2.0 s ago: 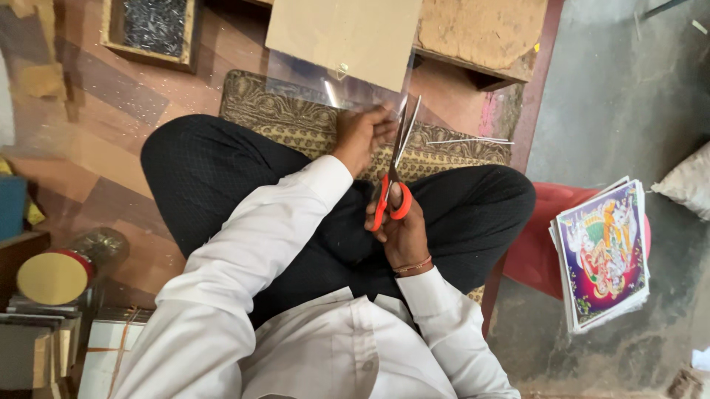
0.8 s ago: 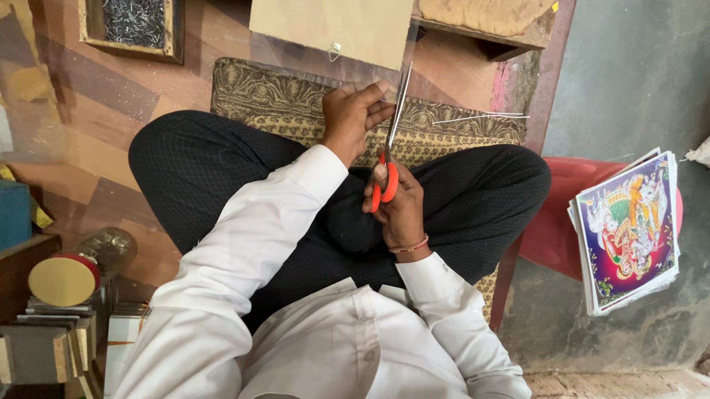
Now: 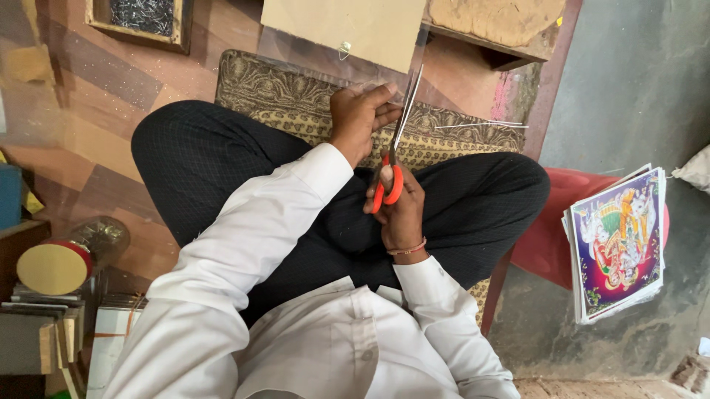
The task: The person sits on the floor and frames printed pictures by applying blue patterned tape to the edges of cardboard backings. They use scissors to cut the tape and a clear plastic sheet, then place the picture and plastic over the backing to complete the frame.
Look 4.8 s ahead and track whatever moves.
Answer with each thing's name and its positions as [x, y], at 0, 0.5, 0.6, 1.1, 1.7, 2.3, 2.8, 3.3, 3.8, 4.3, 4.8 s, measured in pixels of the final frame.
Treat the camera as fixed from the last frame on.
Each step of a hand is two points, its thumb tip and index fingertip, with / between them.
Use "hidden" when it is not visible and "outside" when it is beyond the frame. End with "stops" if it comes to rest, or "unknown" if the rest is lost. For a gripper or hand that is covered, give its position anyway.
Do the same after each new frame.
orange-handled scissors: [393, 153] [393, 153] [393, 153] [391, 151] [396, 139] [402, 116] [412, 118] [413, 110] [410, 114] [419, 105] [416, 106]
clear plastic sheet: [333, 67] [332, 65] [332, 65] [333, 66] [334, 68] [334, 68] [332, 72] [332, 73] [332, 74] [331, 77] [332, 81]
left hand: [390, 87]/[390, 87] [390, 87]/[389, 89] [389, 87]/[389, 89] [391, 90]/[389, 94] [390, 95]/[390, 99] [392, 99]/[386, 107] [387, 100]/[384, 108] [384, 116]/[378, 121] [382, 119]/[378, 124] [379, 131]/[377, 137] [378, 130]/[378, 134]
right hand: [389, 167]/[376, 168] [384, 168]/[379, 157] [383, 168]/[378, 158] [385, 163]/[379, 158] [389, 149]/[385, 143] [403, 123]/[389, 130] [395, 126]/[388, 134] [408, 112]/[396, 127] [401, 116]/[394, 132] [411, 102]/[400, 119] [407, 102]/[401, 121]

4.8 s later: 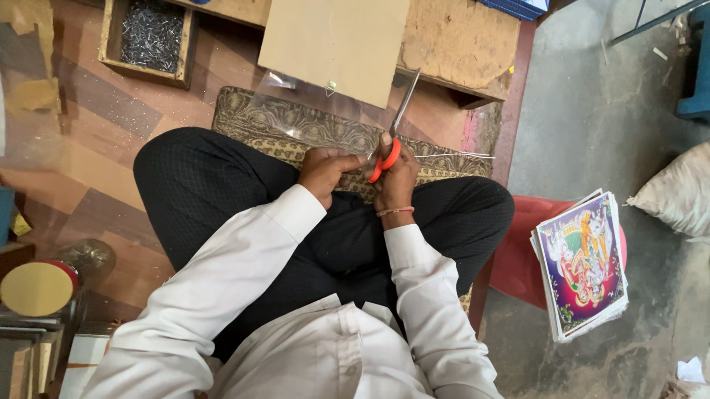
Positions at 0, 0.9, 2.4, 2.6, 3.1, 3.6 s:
orange-handled scissors: [393, 131] [404, 111] [429, 101] [428, 113] [431, 130] [431, 130]
clear plastic sheet: [318, 115] [321, 118] [334, 108] hidden hidden hidden
tan cardboard backing: [334, 43] [334, 43] [341, 38] [344, 33] stops
left hand: [361, 158]/[361, 162] [358, 169]/[355, 172] [287, 89]/[284, 32] [273, 67]/[276, 20] [286, 77]/[277, 42] [300, 84]/[290, 53]
right hand: [386, 133]/[381, 151] [399, 111]/[391, 128] [400, 99]/[411, 97] [417, 105]/[451, 108] [366, 106]/[382, 88] [385, 99]/[404, 79]

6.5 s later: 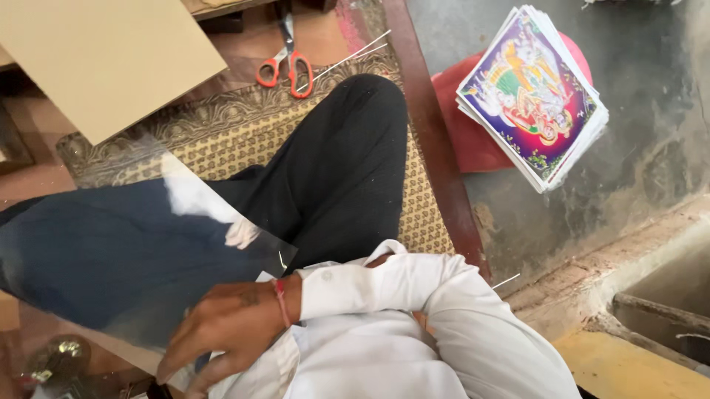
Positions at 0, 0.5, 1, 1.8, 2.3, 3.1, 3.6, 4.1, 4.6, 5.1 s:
clear plastic sheet: hidden [188, 223] [188, 223] [188, 223] [188, 223] [188, 223] [188, 223] [188, 223] [188, 223] [184, 207]
tan cardboard backing: hidden [123, 47] outside outside outside hidden hidden hidden hidden hidden
purple printed deity picture: [528, 98] [529, 97] [549, 71] [533, 68] outside outside [103, 4] [115, 9] [115, 1] [113, 1]
right hand: [199, 380]/[163, 365] [462, 116]/[485, 92] [532, 101]/[528, 92] [464, 111]/[481, 108] outside [196, 26]/[195, 25] [211, 59]/[200, 24] [216, 65]/[208, 39] [217, 48]/[210, 7] [208, 151]/[212, 104]

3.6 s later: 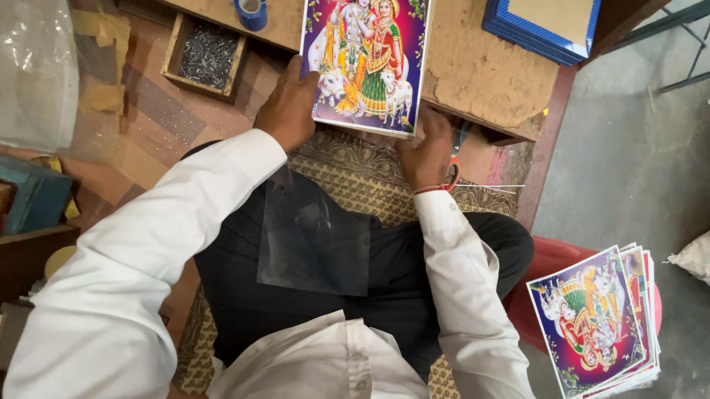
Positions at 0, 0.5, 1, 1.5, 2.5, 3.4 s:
clear plastic sheet: [315, 233] [315, 233] [315, 233] [320, 224] [371, 49] [370, 51]
left hand: [303, 113]/[315, 86] [311, 122]/[315, 81] [320, 102]/[302, 32] [287, 176]/[286, 140] [329, 1]/outside [310, 104]/[314, 95]
right hand: [404, 135]/[418, 112] [400, 137]/[410, 120] [411, 129]/[431, 106] [352, 189]/[375, 158] [427, 95]/[429, 91] [407, 128]/[421, 102]

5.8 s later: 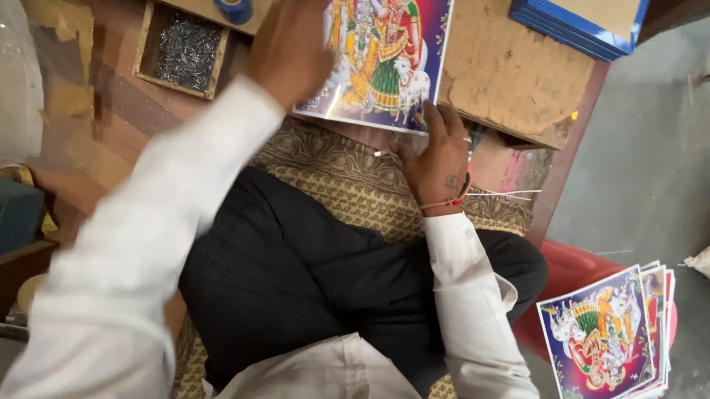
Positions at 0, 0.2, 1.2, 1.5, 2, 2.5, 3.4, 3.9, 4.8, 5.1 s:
clear plastic sheet: [375, 58] [371, 67] [386, 39] [384, 82] stops
purple printed deity picture: [375, 58] [371, 65] [386, 38] [384, 82] stops
roll of blue patterned tape: [234, 9] [234, 9] [234, 9] [238, 7] [379, 164] [380, 168] [282, 112] [285, 111] [296, 112] [298, 115]
right hand: [396, 143]/[421, 103] [407, 141]/[429, 109] [434, 122]/[455, 94] [415, 152]/[433, 133] [415, 158]/[408, 133] [400, 157]/[399, 151] [442, 132]/[439, 139] [445, 129]/[440, 136] [447, 123]/[443, 137] [446, 124]/[449, 131]

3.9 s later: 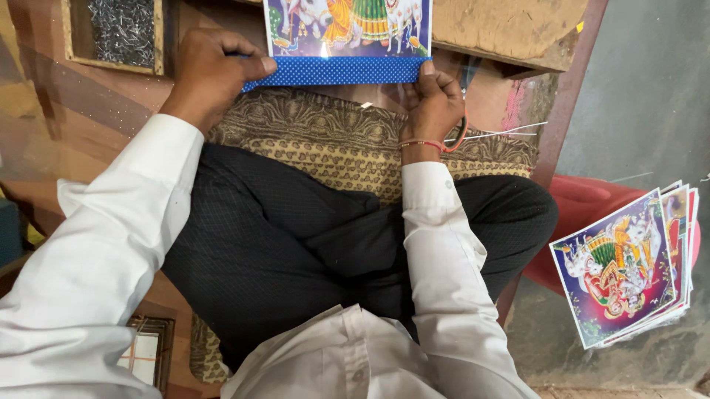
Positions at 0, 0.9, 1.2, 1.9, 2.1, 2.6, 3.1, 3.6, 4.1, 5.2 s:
orange-handled scissors: [464, 98] [464, 98] [464, 98] [464, 98] [464, 98] [464, 98] [464, 98] [464, 98] [460, 97] [363, 152]
clear plastic sheet: [348, 20] [348, 20] [348, 20] [348, 20] [348, 20] outside outside outside [385, 9] [382, 3]
purple printed deity picture: [348, 20] [348, 20] [348, 20] [348, 20] [348, 20] outside outside outside [385, 9] [382, 3]
roll of blue patterned tape: [242, 69] [258, 69] [260, 71] [258, 73] [258, 74] [256, 75] [324, 73] stops
left hand: [271, 65]/[263, 58] [278, 57]/[270, 53] [278, 58]/[270, 55] [282, 52]/[279, 50] [284, 52]/[281, 48] [289, 48]/[283, 45] [344, 44]/[344, 43] [330, 48]/[333, 8] stops
right hand: [431, 64]/[428, 74] [433, 57]/[431, 74] [432, 58]/[436, 67] [347, 76]/[351, 42] [313, 98]/[309, 52] [435, 44]/[448, 23] [388, 16]/outside [359, 32]/outside [427, 97]/[459, 91] [390, 155]/[381, 156]

